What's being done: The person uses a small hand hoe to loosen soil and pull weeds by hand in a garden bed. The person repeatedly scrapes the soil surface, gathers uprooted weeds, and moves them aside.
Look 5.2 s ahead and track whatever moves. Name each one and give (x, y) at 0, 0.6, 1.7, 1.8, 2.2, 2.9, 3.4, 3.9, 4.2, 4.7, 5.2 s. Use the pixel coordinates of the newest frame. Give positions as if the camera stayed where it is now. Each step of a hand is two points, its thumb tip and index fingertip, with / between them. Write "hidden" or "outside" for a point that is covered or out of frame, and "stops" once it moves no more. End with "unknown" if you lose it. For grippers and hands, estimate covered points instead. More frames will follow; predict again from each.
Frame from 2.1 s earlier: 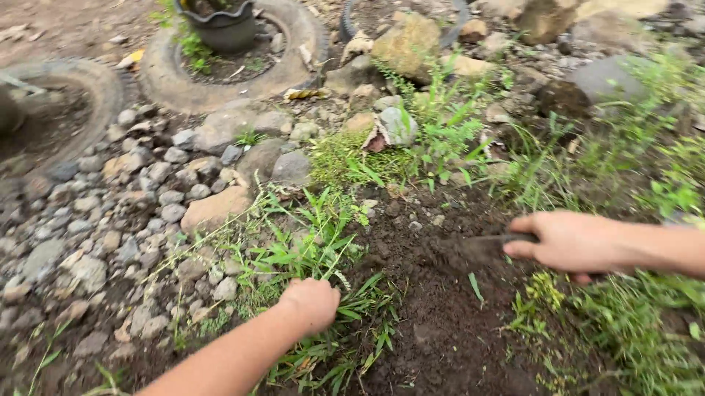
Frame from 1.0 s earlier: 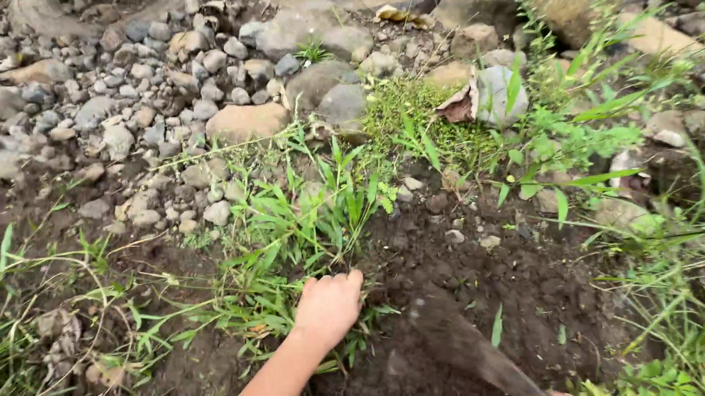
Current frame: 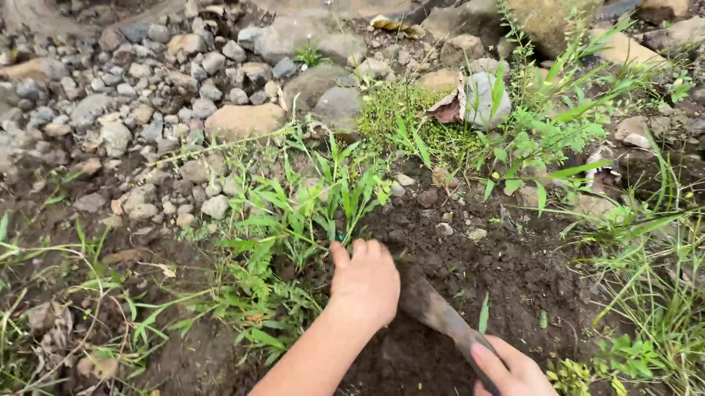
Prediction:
broad-bladed hand hoe with dark handle: (449, 320) (467, 326) (454, 306) (475, 319) (435, 301) (483, 298) (464, 295) (418, 296) (386, 265) (461, 274) (414, 274)
large clump of grassy weeds: (295, 253) (303, 247) (293, 242) (290, 242) (279, 251) (278, 261) (271, 270) (270, 271) (281, 272) (273, 269) (280, 289)
left hand: (378, 292)/(375, 251) (379, 263)/(371, 260) (355, 236)/(351, 219) (348, 239)/(346, 223) (334, 251)/(327, 254) (322, 258)/(317, 271) (307, 273)/(305, 282) (302, 272)/(300, 277) (330, 277)/(321, 290) (313, 259)/(305, 232) (302, 285)/(295, 284)
right hand: (474, 344)/(466, 339) (495, 346)/(491, 337) (486, 336)/(488, 323) (510, 332)/(507, 321) (478, 345)/(484, 319) (509, 309)/(501, 294) (494, 315)/(490, 300) (460, 324)/(455, 298) (410, 277)/(413, 284) (498, 289)/(494, 281) (447, 288)/(443, 271)

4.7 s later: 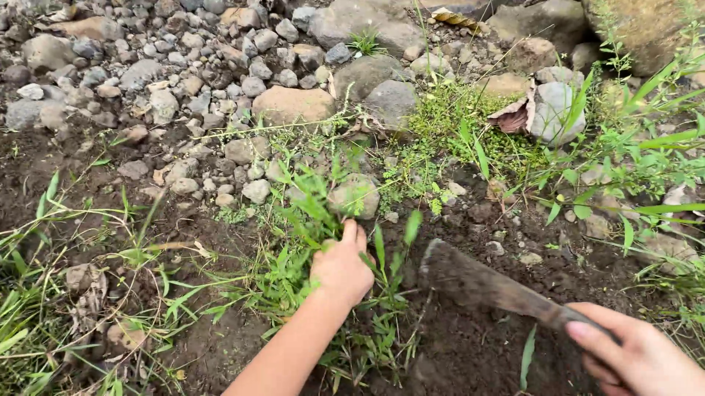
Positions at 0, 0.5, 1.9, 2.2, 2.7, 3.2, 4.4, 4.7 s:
broad-bladed hand hoe with dark handle: (518, 299) (470, 292) (479, 345) (584, 371) (532, 358) (459, 344) (476, 346) (567, 359)
large clump of grassy weeds: (319, 264) (325, 286) (329, 285) (323, 287) (323, 285) (314, 292) (310, 300) (294, 309)
left hand: (363, 260)/(355, 230) (349, 285)/(340, 283) (382, 315)/(365, 301) (383, 310)/(368, 295) (382, 311)/(370, 279) (352, 323)/(339, 302) (344, 327)/(328, 316) (328, 311)/(302, 311)
right hand: (563, 324)/(556, 313) (510, 315)/(504, 295) (509, 374)/(510, 381) outside/(619, 378) outside/(581, 378) outside/(515, 365) (519, 377)/(511, 372) (600, 384)/(582, 367)

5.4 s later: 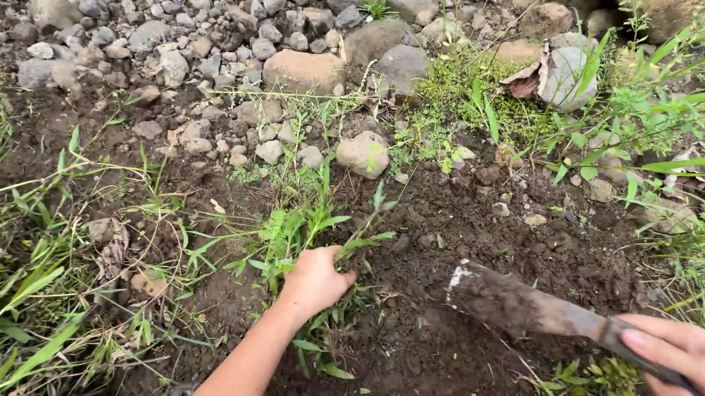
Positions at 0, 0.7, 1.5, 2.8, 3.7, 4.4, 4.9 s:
broad-bladed hand hoe with dark handle: (562, 316) (455, 287) (407, 275) (430, 302) outside outside (364, 209)
large clump of grassy weeds: (311, 262) (297, 253) (282, 232) (263, 291) outside outside hidden
left hand: (354, 277)/(345, 252) (339, 266)/(313, 239) (296, 246)/(291, 228) (303, 292)/(289, 263) outside outside (290, 199)/(277, 162)
right hand: (529, 316)/(529, 322) (468, 312)/(460, 317) (439, 293)/(439, 291) (459, 313)/(457, 305) outside outside (382, 200)/(389, 223)

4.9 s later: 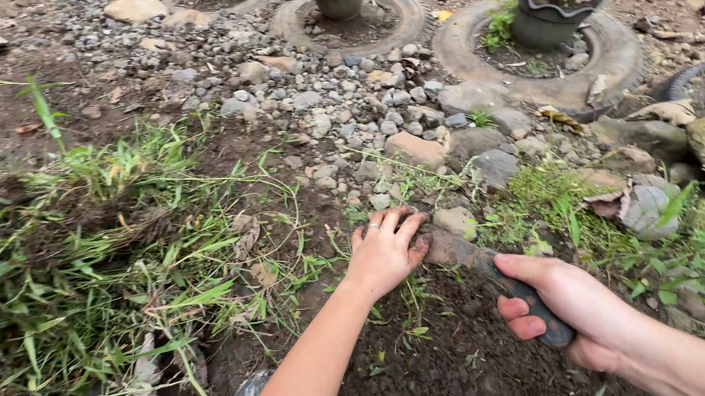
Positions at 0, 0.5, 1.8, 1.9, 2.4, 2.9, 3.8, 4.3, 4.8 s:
broad-bladed hand hoe with dark handle: (485, 266) (535, 343) (516, 340) (464, 320) (460, 319) (454, 304) (541, 337) (441, 289) (432, 302)
small handful of grassy weeds: (402, 291) (402, 291) (388, 284) (388, 284) (389, 288) (386, 302) (389, 275) (385, 290) (367, 267)
left hand: (424, 246)/(420, 218) (451, 286)/(435, 248) (397, 300)/(376, 302) (401, 299)/(378, 301) (394, 292)/(379, 299) (371, 326)/(362, 318) (385, 271)/(383, 248) (373, 304)/(364, 283) (359, 275)/(354, 277)
right hand: (502, 263)/(505, 282) (596, 373)/(588, 386) (552, 355)/(534, 353) (506, 341)/(503, 354) (497, 334)/(495, 353) (483, 313)/(482, 329) (601, 366)/(583, 367) (467, 309)/(469, 323) (452, 321)/(452, 329)

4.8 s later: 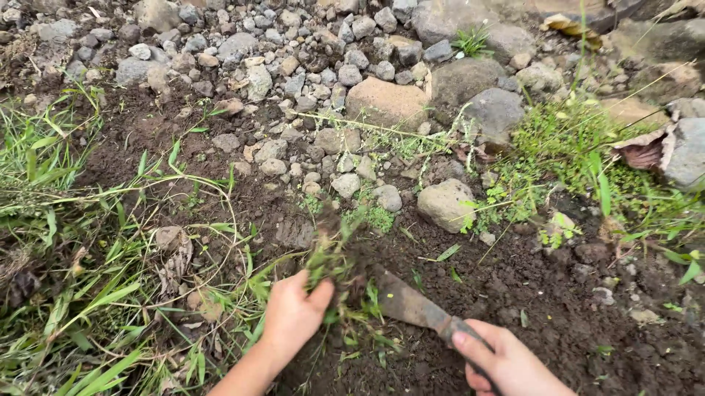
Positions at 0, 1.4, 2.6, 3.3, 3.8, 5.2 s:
broad-bladed hand hoe with dark handle: (427, 314) (550, 350) (390, 296) (381, 321) (426, 346) (509, 214)
small handful of grassy weeds: (339, 280) (364, 297) (314, 265) (199, 265) (269, 274) hidden
left hand: (329, 294)/(324, 294) (360, 320)/(343, 311) (310, 281)/(297, 278) (189, 269)/(196, 267) (269, 313)/(259, 283) (244, 238)/(254, 205)
right hand: (454, 341)/(455, 347) (588, 360)/(580, 380) (424, 334)/(426, 338) (441, 365)/(442, 351) (463, 377)/(482, 372) (559, 219)/(578, 189)

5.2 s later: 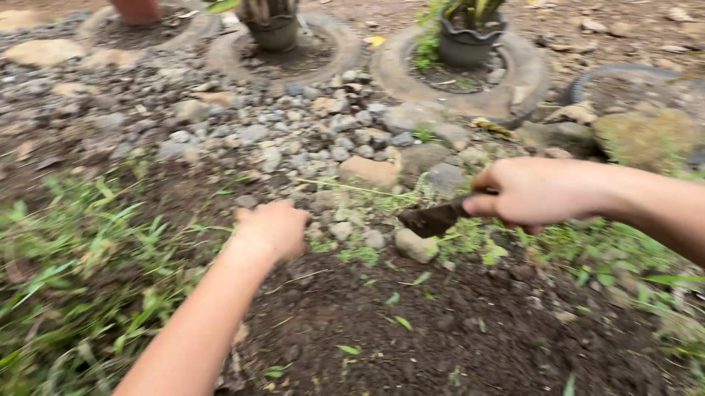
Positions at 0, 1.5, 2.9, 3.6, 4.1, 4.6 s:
broad-bladed hand hoe with dark handle: (446, 215) (542, 300) (529, 240) (502, 215) (490, 252) (568, 345)
thin weed sprigs with pale seed heads: (416, 199) (416, 199) (416, 199) (416, 199) (439, 178) (514, 216)
left hand: (294, 245)/(296, 227) (464, 241)/(455, 244) (439, 209)/(436, 209) (389, 173)/(394, 170) (435, 179)/(430, 183) (513, 208)/(510, 201)
right hand: (464, 210)/(477, 203) (572, 319)/(562, 324) (548, 261)/(557, 259) (487, 237)/(487, 241) (493, 301)/(506, 275) (585, 358)/(576, 364)

